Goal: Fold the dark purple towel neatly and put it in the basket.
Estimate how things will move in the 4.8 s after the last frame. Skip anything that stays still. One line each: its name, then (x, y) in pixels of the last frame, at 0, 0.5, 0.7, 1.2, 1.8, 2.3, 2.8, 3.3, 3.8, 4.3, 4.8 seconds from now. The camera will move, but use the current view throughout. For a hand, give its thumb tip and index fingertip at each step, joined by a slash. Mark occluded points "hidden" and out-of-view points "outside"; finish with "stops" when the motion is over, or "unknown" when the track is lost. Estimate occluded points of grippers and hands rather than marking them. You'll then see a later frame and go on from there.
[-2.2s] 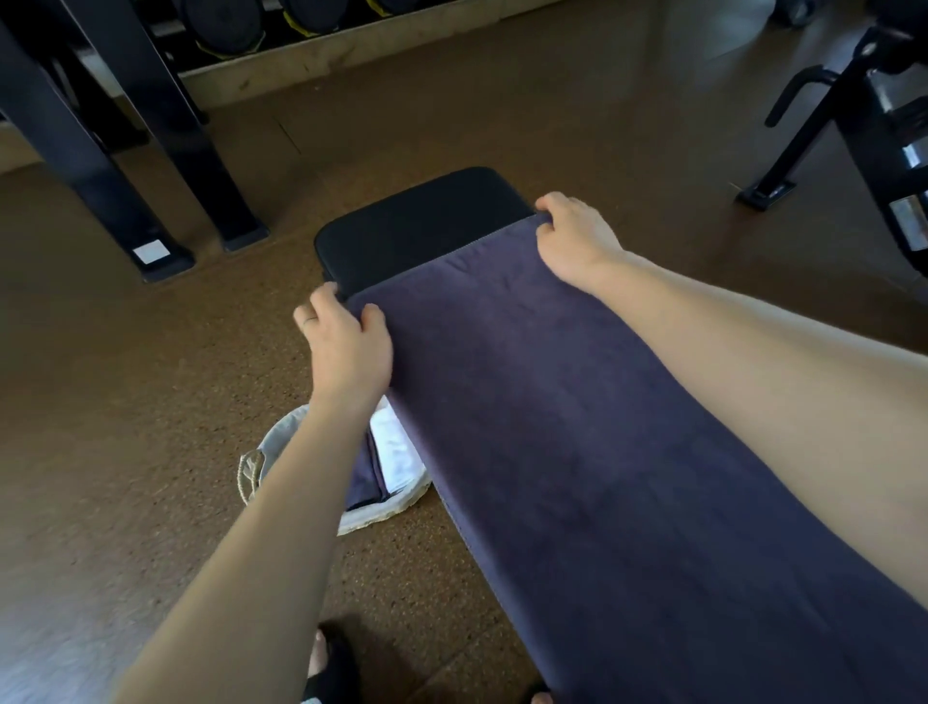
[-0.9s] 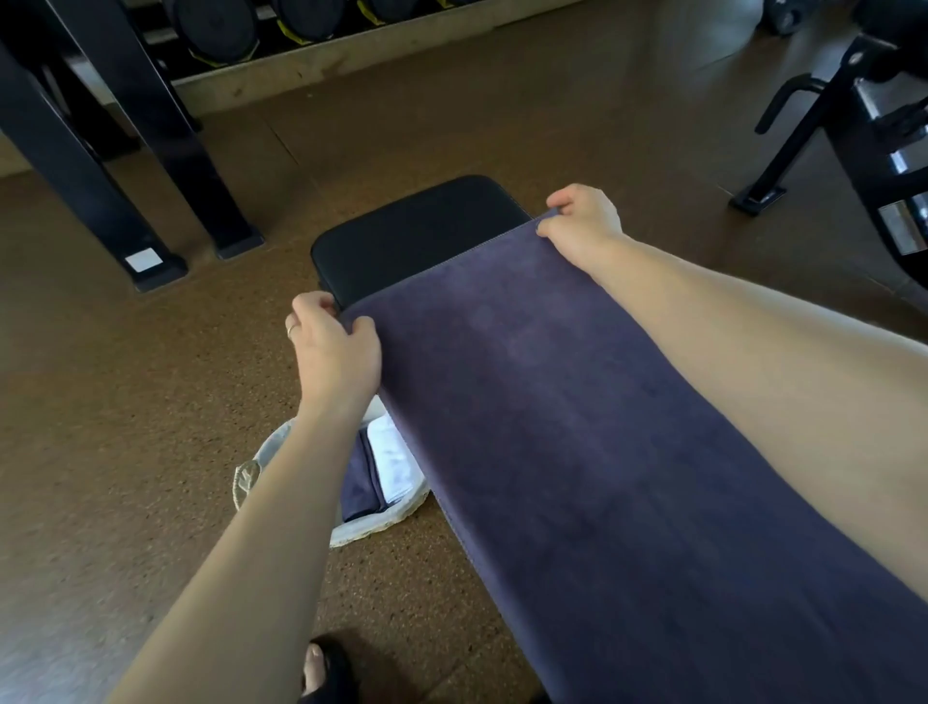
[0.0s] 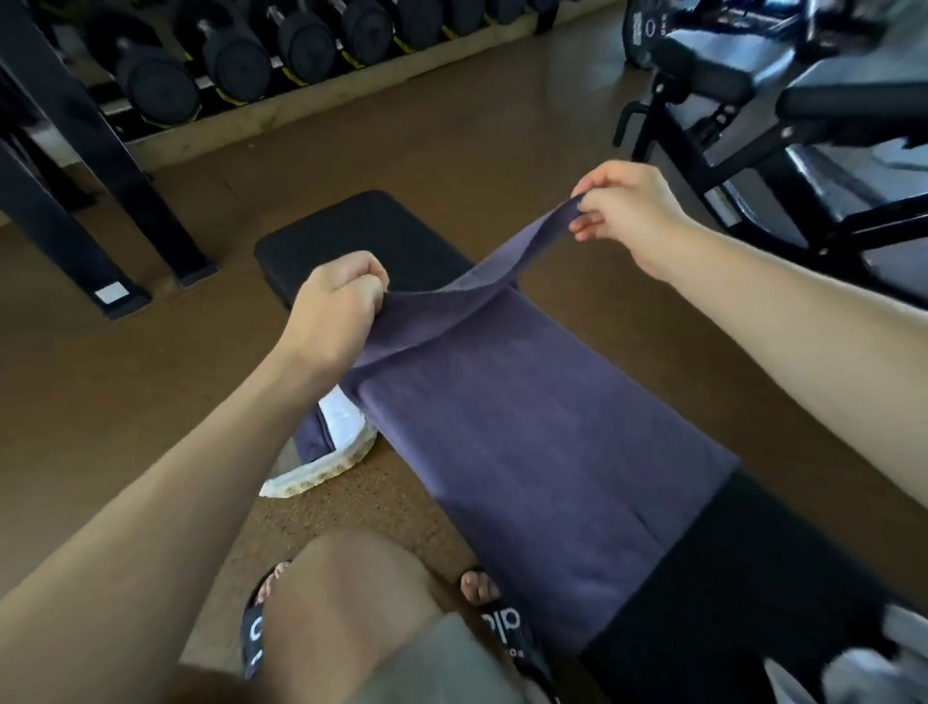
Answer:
dark purple towel: (529, 428) (564, 459) (557, 460) (554, 458) (532, 431) (525, 420) stops
left hand: (367, 303)/(376, 303) (572, 610)/(563, 605) (566, 623)/(550, 593) (390, 417)/(394, 442) (355, 386)/(358, 386) (393, 399)/(362, 388) (481, 519)/(440, 498) (468, 538)/(438, 517) (484, 563)/(493, 555) (495, 560)/(503, 561) (485, 563)/(491, 574)
right hand: (591, 207)/(576, 204) (715, 431)/(707, 441) (719, 439)/(708, 450) (577, 319)/(586, 308) (542, 282)/(541, 268) (580, 327)/(585, 319) (659, 388)/(655, 392) (682, 383)/(674, 378) (682, 415)/(685, 416) (684, 428)/(688, 427) (690, 427)/(696, 426)

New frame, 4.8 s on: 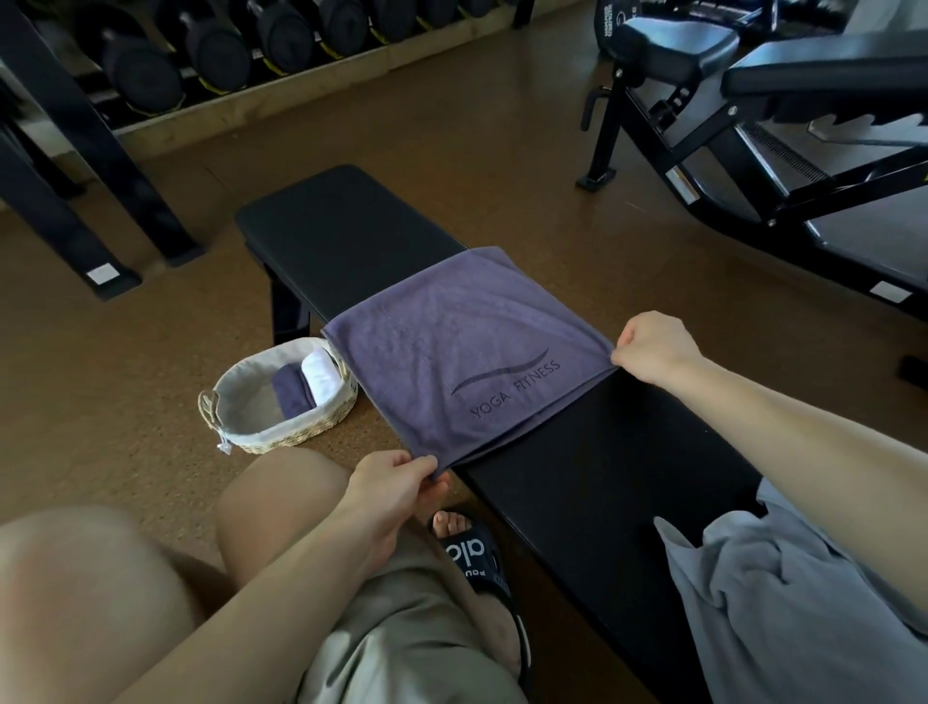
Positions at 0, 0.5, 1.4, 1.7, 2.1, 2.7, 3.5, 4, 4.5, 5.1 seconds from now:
dark purple towel: (467, 348) (467, 350) (435, 316) (427, 317) (427, 311) (427, 308) (422, 290) (408, 273) (376, 194) (379, 156)
left hand: (433, 460)/(438, 468) (431, 459)/(429, 462) (320, 356)/(317, 355) (287, 321)/(280, 329) (278, 315)/(296, 303) (283, 284)/(282, 289) (277, 261)/(266, 259) (258, 233)/(272, 232) (175, 102)/(184, 97) (197, 33)/(207, 33)
right hand: (615, 352)/(621, 352) (609, 354)/(622, 351) (570, 291)/(569, 281) (562, 270)/(554, 274) (558, 256)/(540, 252) (564, 263)/(532, 263) (566, 241)/(560, 244) (562, 211)/(545, 211) (560, 78)/(540, 79) (532, 16)/(512, 24)

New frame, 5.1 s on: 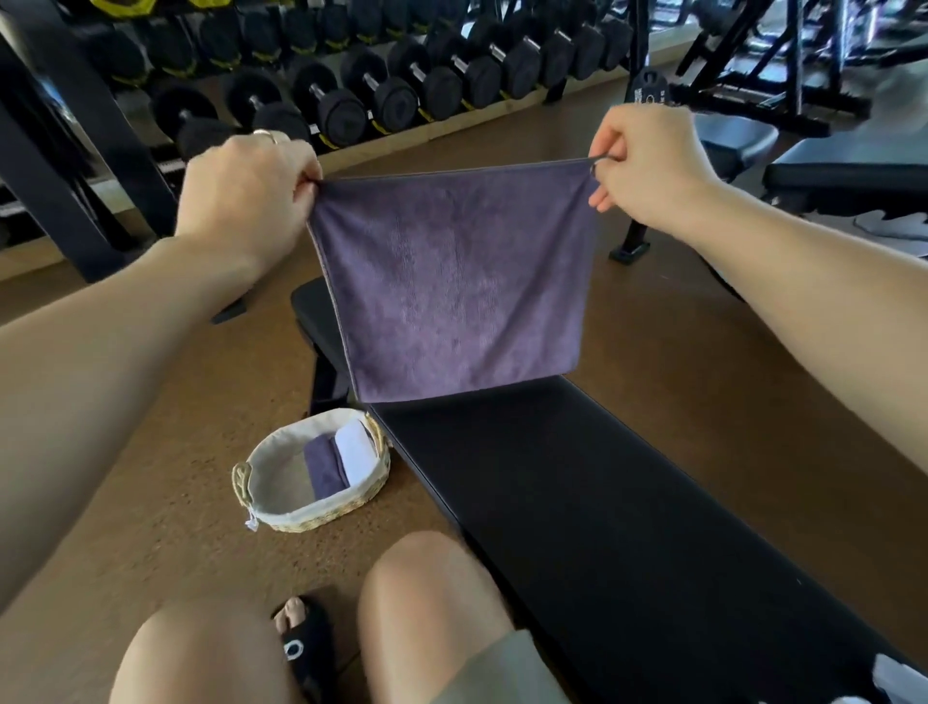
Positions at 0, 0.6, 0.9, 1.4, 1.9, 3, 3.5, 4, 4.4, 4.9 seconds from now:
dark purple towel: (458, 279) (477, 391) (486, 428) (489, 436) (490, 440) (480, 451) (473, 430) (515, 427) (514, 438) (520, 437)
left hand: (301, 173)/(307, 168) (334, 445)/(350, 441) (305, 490)/(327, 477) (336, 472)/(355, 455) (386, 412)/(375, 427) (378, 411)/(381, 427) (363, 408)/(355, 416) (448, 458)/(464, 443) (496, 519)/(511, 506) (527, 536)/(539, 521)
right hand: (620, 157)/(599, 162) (594, 456)/(587, 457) (576, 570)/(565, 557) (525, 534)/(541, 535) (474, 457)/(479, 414) (428, 330)/(418, 303) (446, 295)/(432, 304) (568, 326)/(555, 327) (603, 370)/(590, 376) (598, 387)/(592, 382)

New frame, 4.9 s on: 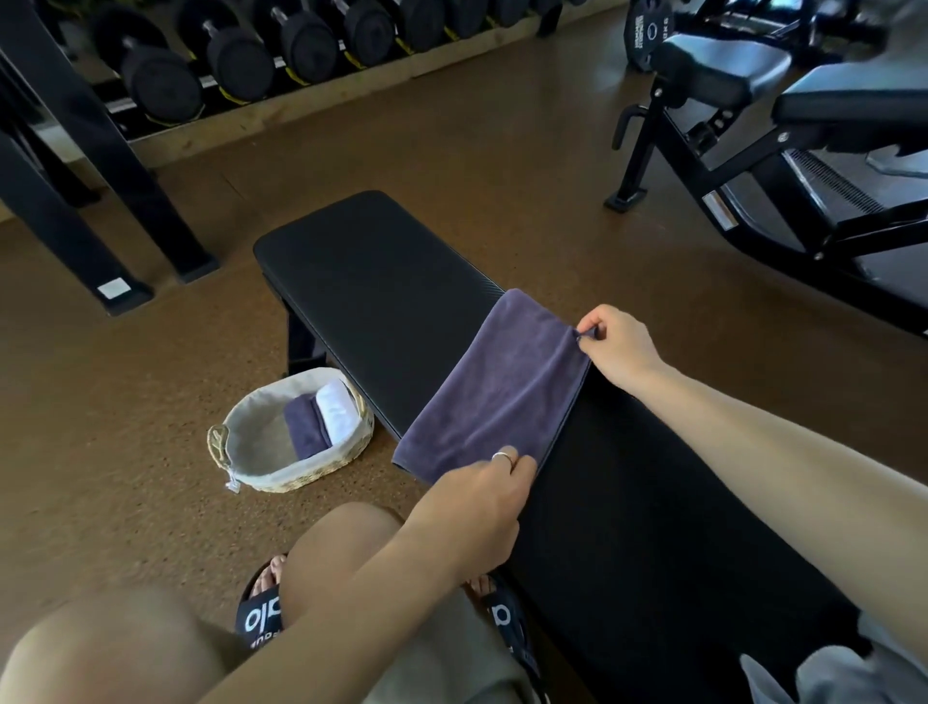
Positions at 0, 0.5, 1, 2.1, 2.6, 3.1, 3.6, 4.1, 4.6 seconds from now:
dark purple towel: (502, 392) (494, 391) (493, 395) (503, 407) (490, 408) stops
left hand: (506, 495)/(520, 479) (425, 374)/(427, 360) (499, 496)/(511, 481) (424, 411)/(398, 405) (371, 406)/(374, 396) (491, 437)/(472, 370) (482, 489)/(462, 450) (483, 481)/(469, 464) (501, 453)/(494, 441)
right hand: (586, 338)/(580, 333) (544, 237)/(537, 223) (579, 322)/(574, 314) (554, 318)/(559, 311) (590, 368)/(586, 350) (510, 362)/(510, 325) (586, 364)/(599, 337) (611, 374)/(612, 360) (608, 368)/(611, 362)

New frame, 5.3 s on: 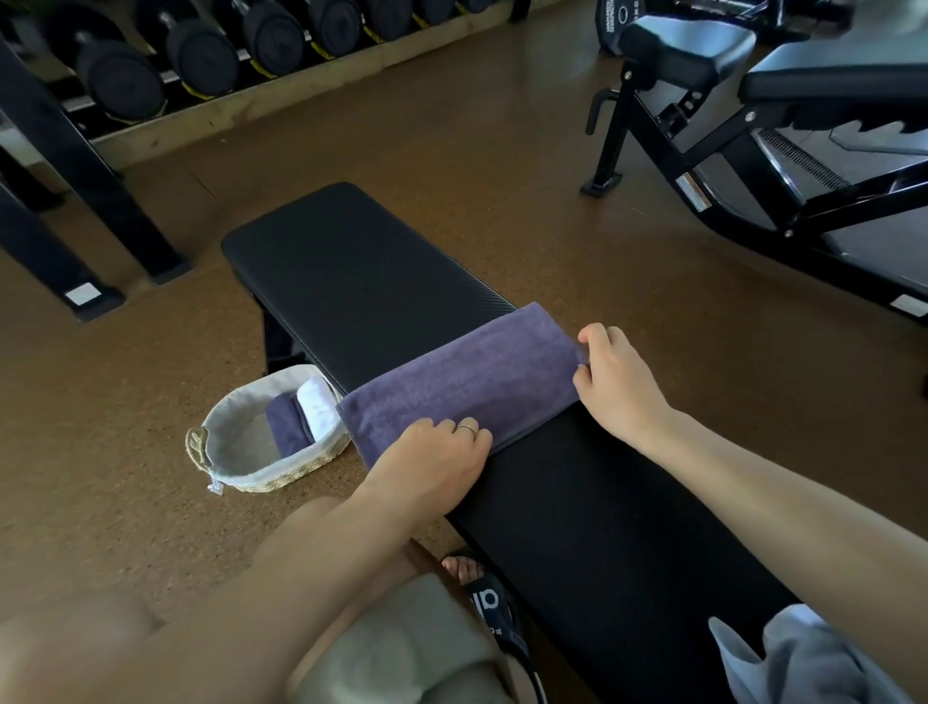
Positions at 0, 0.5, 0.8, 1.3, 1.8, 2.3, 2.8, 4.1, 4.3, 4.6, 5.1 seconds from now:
dark purple towel: (470, 392) (468, 396) (464, 402) (473, 396) (476, 396) (494, 427) (506, 442) (506, 426) stops
left hand: (482, 448)/(478, 440) (482, 456)/(486, 435) (481, 459)/(483, 443) (359, 375)/(346, 377) (360, 408)/(359, 390) (390, 489)/(415, 493) (423, 528)/(433, 509) (440, 446)/(431, 460) (447, 446)/(437, 461) (447, 453)/(436, 450) (466, 507)/(467, 483)
right hand: (576, 363)/(582, 335) (493, 372)/(484, 337) (504, 340)/(504, 307) (406, 451)/(416, 407) (448, 541)/(398, 458) (509, 541)/(493, 503) (552, 544)/(535, 529) (560, 466)/(565, 491) (560, 474)/(566, 496) (555, 478)/(577, 475) (539, 519)/(538, 469)

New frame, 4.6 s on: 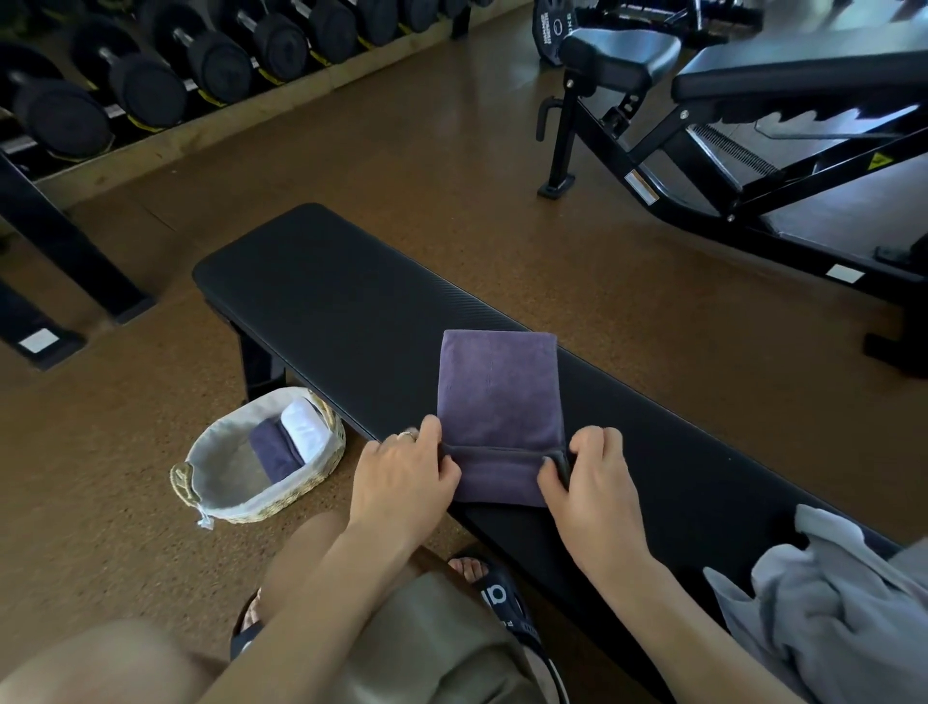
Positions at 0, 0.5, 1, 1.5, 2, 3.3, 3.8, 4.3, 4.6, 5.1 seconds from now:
dark purple towel: (499, 418) (497, 418) (498, 404) (496, 388) (497, 388) (497, 362) (493, 362) (496, 359) (472, 371) (365, 419)
left hand: (443, 451)/(433, 449) (468, 499)/(466, 477) (443, 466)/(454, 452) (446, 386)/(448, 393) (447, 387)/(439, 383) (445, 353)/(452, 354) (448, 339)/(454, 333) (483, 377)/(474, 347) (447, 355)/(437, 352) (377, 403)/(376, 417)
right hand: (548, 462)/(568, 456) (538, 502)/(531, 455) (549, 461)/(541, 456) (549, 402)/(547, 404) (546, 406)/(552, 415) (534, 355)/(538, 353) (529, 349)/(544, 329) (513, 382)/(512, 351) (490, 383)/(490, 364) (384, 444)/(397, 422)

